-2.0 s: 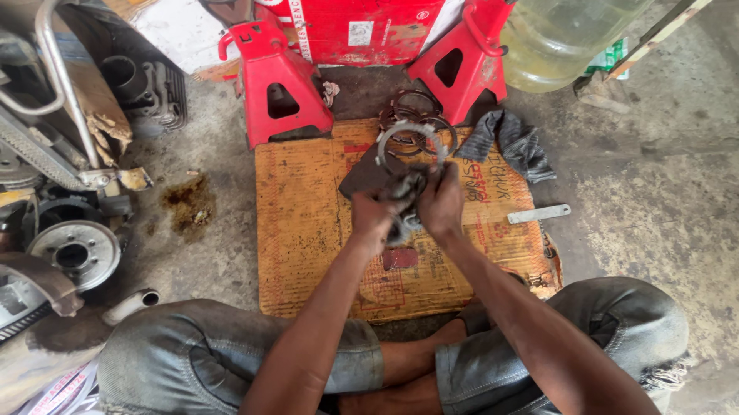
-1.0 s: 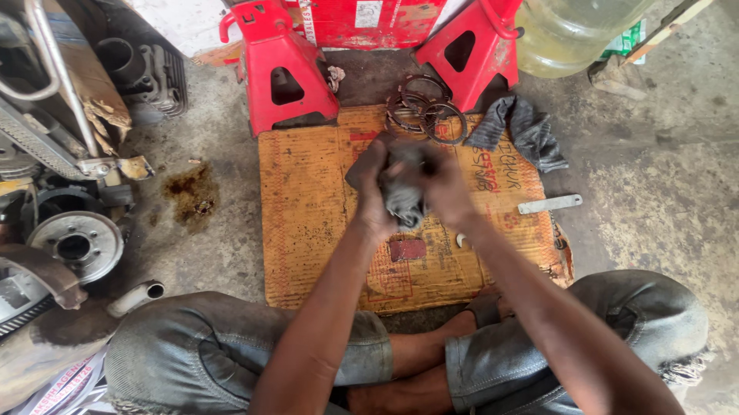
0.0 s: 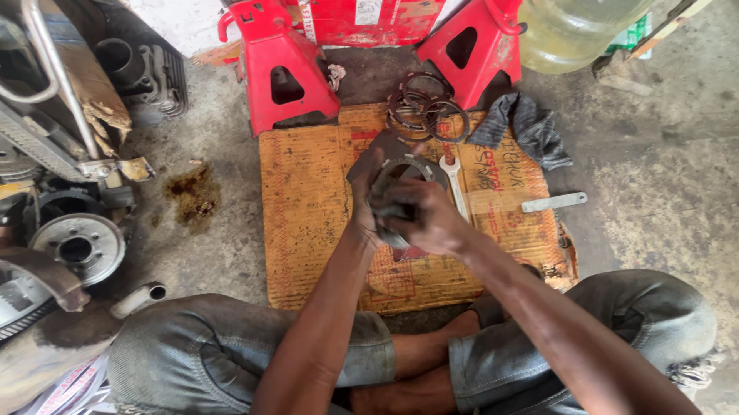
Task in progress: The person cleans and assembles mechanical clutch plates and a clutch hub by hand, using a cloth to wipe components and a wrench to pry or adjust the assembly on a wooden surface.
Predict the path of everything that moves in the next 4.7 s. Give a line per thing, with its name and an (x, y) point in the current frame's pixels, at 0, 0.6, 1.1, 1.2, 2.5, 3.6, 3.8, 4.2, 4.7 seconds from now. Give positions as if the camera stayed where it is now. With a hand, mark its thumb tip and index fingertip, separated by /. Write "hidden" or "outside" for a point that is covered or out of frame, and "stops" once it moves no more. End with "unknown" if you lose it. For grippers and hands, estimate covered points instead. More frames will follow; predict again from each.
toothed clutch plate ring: (404, 190) (381, 181) (390, 183) (389, 182) (346, 163) (403, 191) (401, 194) stops
crumpled greasy gray rag: (394, 212) (414, 195) (413, 170) (408, 180) (493, 187) stops
small red sandpaper piece: (408, 252) (408, 252) (408, 252) (408, 252) (408, 252) (383, 202) (385, 194) (388, 186) (393, 183)
left hand: (373, 150)/(423, 152) (352, 139)/(401, 139) (363, 145)/(404, 148) (363, 143)/(402, 145) (293, 133)/(348, 114) (372, 143)/(418, 144) (383, 149)/(430, 157) (390, 150)/(425, 148) (389, 151)/(418, 162)
right hand: (386, 222)/(384, 213) (437, 219)/(424, 208) (412, 177)/(401, 156) (412, 189)/(401, 171) (409, 257)/(407, 229) (384, 206)/(385, 186) (388, 196)/(392, 180) (389, 180)/(391, 172) (395, 169)/(399, 171)

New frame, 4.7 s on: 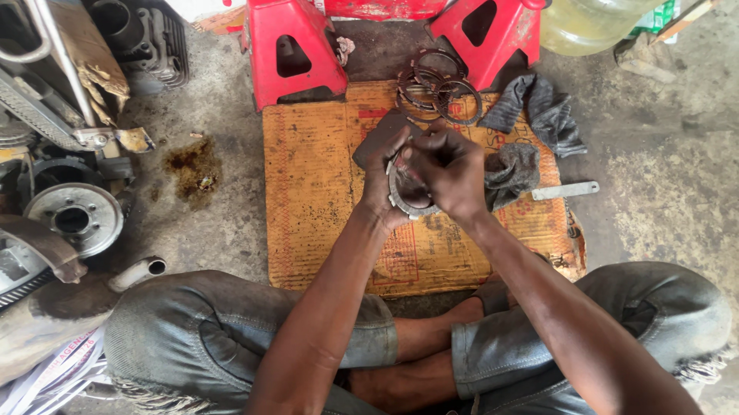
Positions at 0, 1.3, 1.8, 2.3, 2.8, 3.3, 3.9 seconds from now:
small red sandpaper piece: (405, 165) (410, 167) (410, 166) hidden hidden hidden (400, 183)
left hand: (402, 132)/(431, 144) (399, 139)/(439, 142) (401, 141)/(440, 141) (403, 142)/(436, 147) (404, 140)/(432, 144) (404, 137)/(434, 142) (413, 147)/(441, 157)
right hand: (407, 151)/(412, 152) (415, 151)/(412, 147) (415, 153)/(411, 153) (423, 157)/(416, 161) (406, 180)/(409, 176) (410, 185)/(406, 174) (412, 170)/(407, 167)

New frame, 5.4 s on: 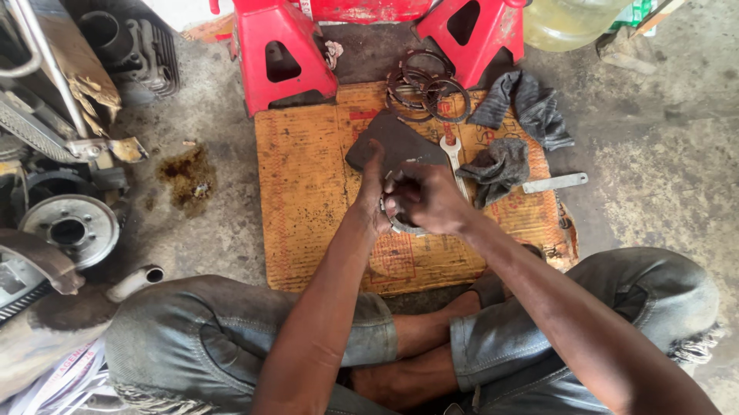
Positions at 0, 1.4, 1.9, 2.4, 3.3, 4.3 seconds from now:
small red sandpaper piece: (389, 206) (394, 196) (396, 193) (395, 198) (403, 181) (406, 196)
left hand: (368, 141)/(410, 179) (395, 147)/(430, 150) (394, 141)/(423, 163) (392, 146)/(431, 162) (392, 143)/(422, 163) (403, 151)/(440, 175)
right hand: (399, 199)/(396, 192) (403, 187)/(398, 181) (400, 180)/(401, 178) (401, 183)/(398, 184) (420, 172)/(411, 171) (418, 180)/(405, 184)

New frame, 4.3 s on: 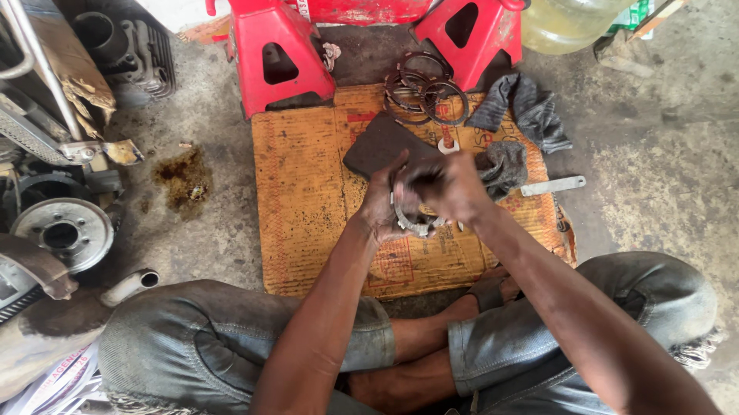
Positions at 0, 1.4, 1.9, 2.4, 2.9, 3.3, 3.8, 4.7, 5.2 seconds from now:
toothed clutch plate ring: (418, 198) (422, 179) (408, 184) (412, 186) (409, 182) (412, 184) stops
small red sandpaper piece: (403, 195) (413, 194) (381, 206) (411, 179) (390, 183) (386, 196) (385, 197) (404, 162) (412, 155)
left hand: (400, 150)/(436, 174) (375, 139)/(423, 170) (387, 143)/(434, 142) (391, 150)/(412, 165) (387, 141)/(426, 142) (389, 139)/(430, 142) (356, 137)/(437, 146) (350, 145)/(421, 155) (356, 148)/(424, 152)
right hand: (415, 179)/(401, 183) (403, 178)/(413, 173) (383, 199)/(387, 183) (412, 163)/(410, 155) (397, 174)/(392, 172) (391, 187)/(390, 179) (392, 190)/(394, 188) (410, 158)/(411, 156) (419, 149)/(419, 151)

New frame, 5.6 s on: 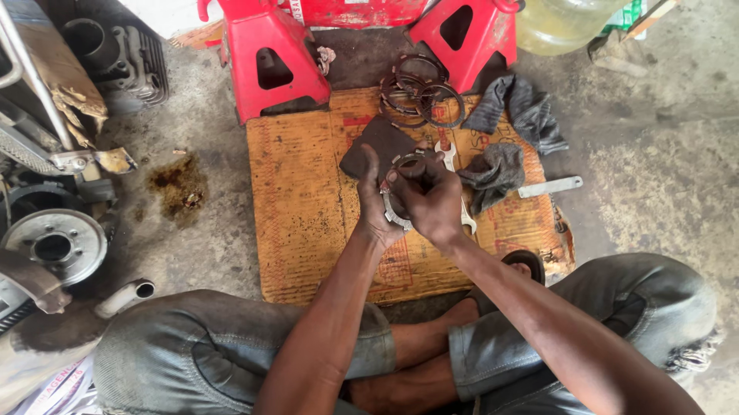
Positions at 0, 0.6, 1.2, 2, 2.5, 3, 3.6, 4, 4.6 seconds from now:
small red sandpaper piece: (388, 182) (389, 181) (390, 180) (388, 208) (395, 230) (391, 231) (384, 226) (398, 230) (398, 195)
left hand: (358, 152)/(427, 153) (386, 152)/(423, 154) (388, 156)/(422, 151) (402, 161)/(427, 174) (401, 160)/(430, 176) (398, 157)/(427, 172) (395, 155)/(421, 170) (395, 156)/(415, 179) (378, 146)/(421, 154)
right hand: (393, 172)/(396, 172) (406, 174)/(403, 174) (397, 174)/(399, 172) (392, 200)/(391, 199) (404, 222)/(393, 223) (396, 222)/(388, 226) (387, 220)/(389, 214) (393, 221)/(393, 211) (390, 176)/(395, 174)

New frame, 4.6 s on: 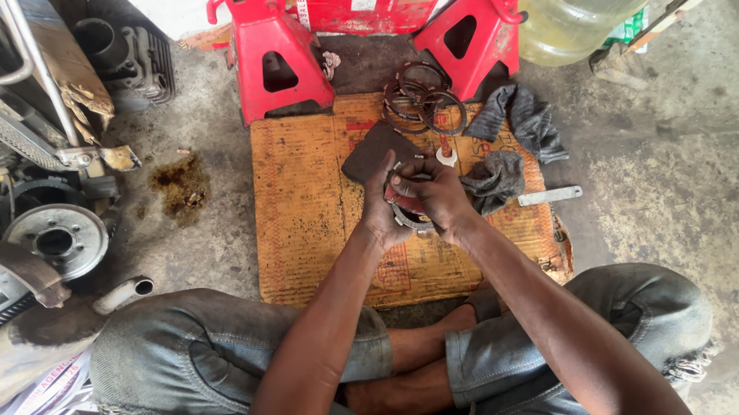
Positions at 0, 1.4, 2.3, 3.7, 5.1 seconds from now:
toothed clutch plate ring: (416, 196) (415, 204) (414, 205) (407, 200) (374, 167)
small red sandpaper piece: (404, 198) (401, 184) (398, 231) (399, 232) (397, 207)
left hand: (386, 150)/(428, 159) (397, 164)/(418, 176) (405, 163)/(435, 178) (397, 155)/(433, 166) (333, 152)/(370, 123)
right hand: (397, 180)/(402, 178) (417, 175)/(411, 182) (411, 217)/(397, 224) (413, 223)/(397, 219) (402, 196)/(405, 202)

